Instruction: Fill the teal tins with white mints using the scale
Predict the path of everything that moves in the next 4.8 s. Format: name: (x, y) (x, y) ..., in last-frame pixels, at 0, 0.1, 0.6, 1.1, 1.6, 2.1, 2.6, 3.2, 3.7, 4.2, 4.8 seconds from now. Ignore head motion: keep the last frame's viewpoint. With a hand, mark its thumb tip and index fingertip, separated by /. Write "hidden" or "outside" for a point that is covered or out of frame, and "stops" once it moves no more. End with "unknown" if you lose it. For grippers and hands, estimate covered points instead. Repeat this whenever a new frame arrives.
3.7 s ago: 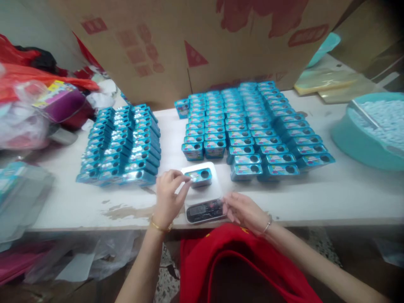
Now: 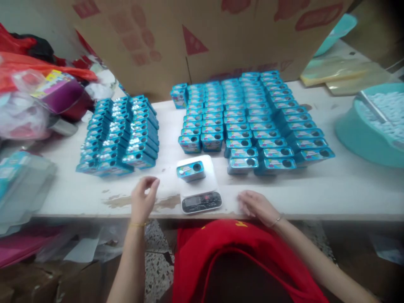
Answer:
teal tin: (191, 171) (191, 171) (191, 171) (191, 171) (190, 171) (203, 179) (197, 180) (194, 181) (195, 174) (194, 169) (194, 169)
handful of white mints: hidden hidden hidden hidden hidden hidden (215, 188) (215, 187) (220, 186) (227, 200) (237, 215)
left hand: (159, 182)/(158, 181) (162, 188)/(161, 188) (165, 193)/(165, 193) (174, 184)/(171, 175) (192, 184)/(184, 162) (191, 182)/(199, 170) (185, 186)/(196, 175) (183, 187)/(195, 177) (190, 180)/(191, 168) (202, 195)/(201, 184) (233, 217)/(235, 217)
right hand: (239, 193)/(240, 201) (238, 193)/(240, 201) (205, 167)/(210, 173) (201, 171)/(204, 178) (210, 179)/(206, 186) (216, 175)/(209, 177) (212, 177)/(207, 179) (214, 177)/(208, 179) (218, 178)/(212, 179) (226, 192)/(219, 191) (233, 206)/(227, 205)

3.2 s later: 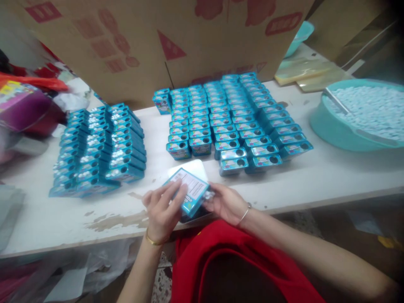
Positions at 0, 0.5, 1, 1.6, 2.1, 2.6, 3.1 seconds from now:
teal tin: (187, 191) (188, 182) (186, 178) stops
handful of white mints: (210, 194) (215, 193) (224, 206) (236, 220) (220, 200) (227, 198) (227, 203)
left hand: (177, 199)/(188, 187) (184, 189)/(183, 178) (197, 205)/(196, 194) (232, 223)/(234, 222) (211, 201)/(215, 199) (187, 176)/(193, 170) (196, 197)/(203, 186)
right hand: (208, 184)/(202, 187) (212, 185)/(207, 186) (222, 197)/(214, 198) (230, 210)/(224, 210) (219, 193)/(212, 191) (226, 191)/(220, 191) (224, 196)/(218, 197)

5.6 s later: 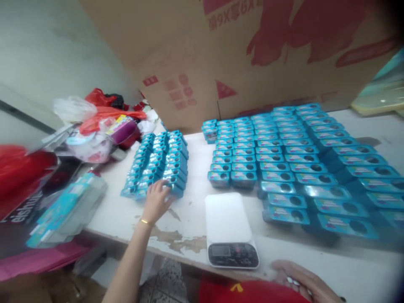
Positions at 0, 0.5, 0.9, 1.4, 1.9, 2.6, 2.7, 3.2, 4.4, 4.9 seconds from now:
teal tin: (169, 190) (218, 209) (227, 217) (226, 215) (226, 215) (226, 215) (226, 215) (226, 215) (196, 164) (209, 135)
handful of white mints: hidden (295, 285) (295, 282) (292, 281) (264, 258) (240, 245) (249, 249) (296, 271) (288, 268) (291, 273)
left hand: (174, 194)/(172, 190) (220, 219)/(214, 217) (222, 220)/(217, 209) (198, 231)/(197, 222) (214, 226)/(218, 215) (232, 238)/(236, 235) (232, 244)/(240, 235) (202, 210)/(203, 206) (197, 170)/(195, 158) (211, 138)/(212, 131)

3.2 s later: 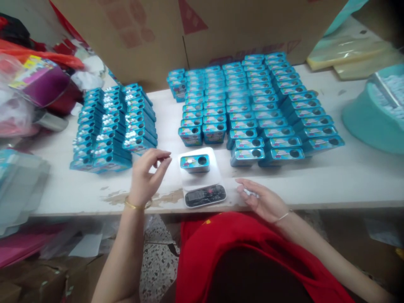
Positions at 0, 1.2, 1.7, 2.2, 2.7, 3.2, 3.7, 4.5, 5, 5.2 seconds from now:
teal tin: (195, 162) (159, 115) (175, 90) stops
teal tin: (139, 144) (139, 144) (139, 144) (134, 145) (159, 151) (202, 163) (195, 162) stops
handful of white mints: (250, 193) (245, 192) (246, 195) (248, 198) (249, 201) (255, 203) (249, 202) (217, 193) (199, 186) (225, 191)
left hand: (170, 161)/(171, 157) (160, 122)/(156, 107) (178, 93)/(177, 84) (141, 147)/(137, 142) (158, 157)/(160, 157) (204, 165)/(202, 163) (153, 165)/(153, 159) (190, 170)/(193, 165) (194, 181)/(197, 178) (168, 168)/(171, 161)

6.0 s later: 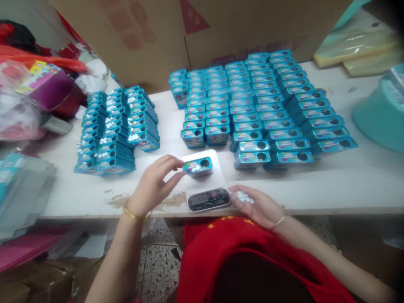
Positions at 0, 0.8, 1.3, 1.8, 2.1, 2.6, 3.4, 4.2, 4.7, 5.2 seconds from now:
teal tin: (198, 167) (182, 154) (177, 98) stops
teal tin: (143, 140) (143, 140) (143, 140) (139, 139) (142, 147) (205, 166) (200, 168) stops
handful of white mints: (244, 198) (240, 198) (243, 189) (238, 194) (241, 202) (256, 211) (249, 204) (232, 181) hidden hidden
left hand: (185, 174)/(187, 167) (182, 157)/(181, 148) (177, 103)/(177, 96) (149, 138)/(143, 133) (146, 147)/(144, 147) (210, 171)/(204, 171) (165, 175)/(165, 168) (191, 172)/(195, 169) (201, 164)/(204, 164) (189, 167)/(191, 163)
right hand: (238, 188)/(232, 189) (231, 185)/(227, 190) (236, 177)/(232, 183) (231, 182)/(226, 188) (231, 191)/(227, 194) (247, 199)/(240, 203) (242, 195)/(234, 196) (225, 171)/(217, 173) (203, 163)/(205, 164) (204, 163)/(199, 163)

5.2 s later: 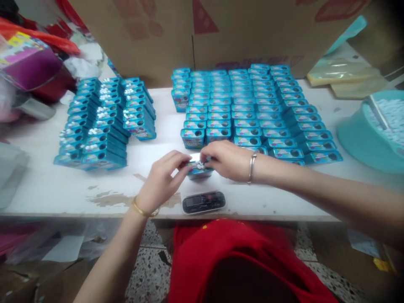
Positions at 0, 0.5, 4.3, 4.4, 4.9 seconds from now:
teal tin: (139, 127) (139, 127) (139, 133) (147, 139) (202, 166)
left hand: (191, 167)/(194, 163) (168, 171)/(169, 165) (143, 133)/(143, 134) (156, 140)/(151, 143) (210, 173)/(207, 166)
right hand: (206, 164)/(201, 164) (238, 172)/(232, 173) (246, 183)/(247, 195) (245, 185)/(248, 195) (250, 207)/(246, 203)

